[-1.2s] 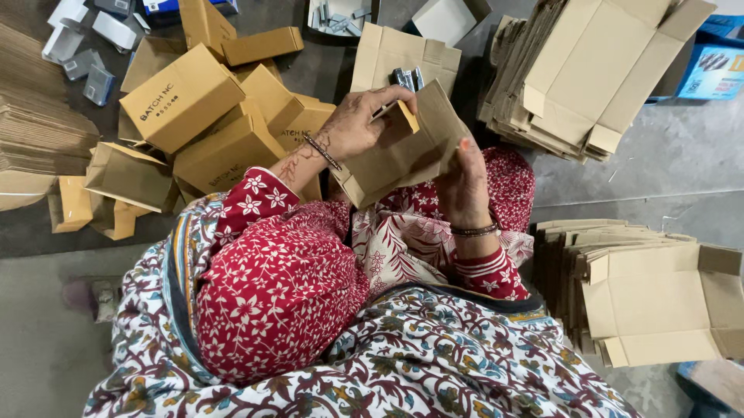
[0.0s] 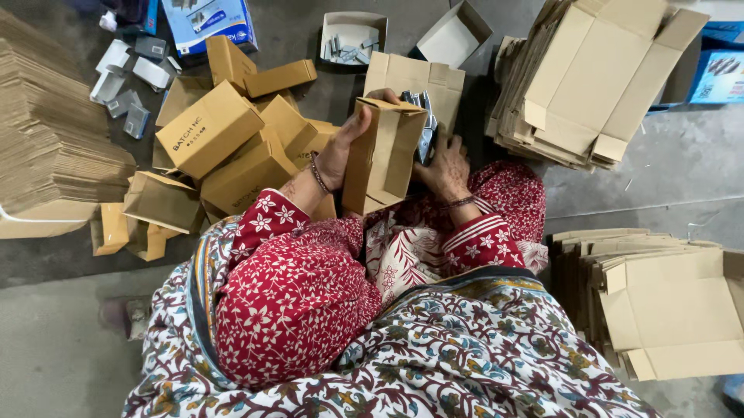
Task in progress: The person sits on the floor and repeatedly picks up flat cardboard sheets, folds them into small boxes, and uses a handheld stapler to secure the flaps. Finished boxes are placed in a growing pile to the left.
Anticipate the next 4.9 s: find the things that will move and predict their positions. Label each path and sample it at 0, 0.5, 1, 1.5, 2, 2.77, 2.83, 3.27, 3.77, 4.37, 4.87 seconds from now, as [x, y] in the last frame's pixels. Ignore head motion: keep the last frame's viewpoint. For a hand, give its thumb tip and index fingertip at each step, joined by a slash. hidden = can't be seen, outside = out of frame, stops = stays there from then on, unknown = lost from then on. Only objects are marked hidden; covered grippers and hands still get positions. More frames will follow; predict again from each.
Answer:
brown cardboard box with batch print: [385, 153] [379, 152] [379, 159] [381, 163] [378, 169] [375, 177] [374, 179] [377, 182] [162, 133] [152, 148] [152, 148]
metal handheld stapler: [424, 123] [455, 192] [450, 186] [439, 191] [428, 208] [427, 224] [427, 224] [422, 233] [464, 142] [446, 121] [446, 117]
foldable cardboard box blank: [418, 88] [418, 88] [418, 88] [418, 88] [418, 88] [418, 88] [418, 88] [418, 88] [418, 88] [418, 88] [399, 85]
left hand: [363, 106]/[397, 101] [377, 150]/[395, 120] [384, 168]/[400, 130] [392, 189]/[404, 144] [389, 184]/[406, 146] [390, 204]/[409, 166] [390, 205]/[409, 167] [396, 210]/[414, 175] [250, 126]/[214, 84] [393, 153]/[383, 107] [371, 75]/[374, 27]
right hand: [401, 158]/[439, 102] [488, 234]/[431, 215] [477, 231]/[425, 206] [443, 232]/[419, 211] [439, 262]/[411, 223] [440, 281]/[413, 243] [438, 280]/[415, 244] [410, 269]/[411, 260] [436, 175]/[434, 145] [411, 134]/[412, 106] [408, 132]/[422, 99]

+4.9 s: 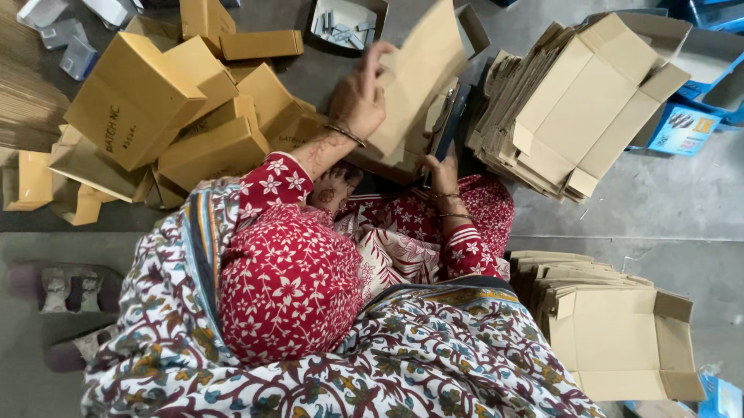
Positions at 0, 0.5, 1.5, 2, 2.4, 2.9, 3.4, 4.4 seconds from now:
metal handheld stapler: [446, 125] hidden hidden [412, 111] [417, 136] [443, 201] [435, 198] [413, 225]
foldable cardboard box blank: [413, 87] [417, 110] [398, 165] [392, 175] [375, 149] [375, 150] [377, 158] [379, 165]
left hand: [381, 70]/[395, 24] [375, 120]/[385, 79] [407, 100]/[421, 81] [394, 108]/[420, 114] [370, 123]/[395, 97] [388, 175]/[403, 127] [396, 197]/[412, 145] [399, 203]/[414, 154]
right hand: [410, 133]/[427, 104] [488, 97]/[472, 80] [409, 109]/[421, 94] [436, 107]/[430, 86] [394, 155]/[429, 109] [449, 243]/[412, 209] [435, 241]/[407, 216] [416, 278]/[397, 236]

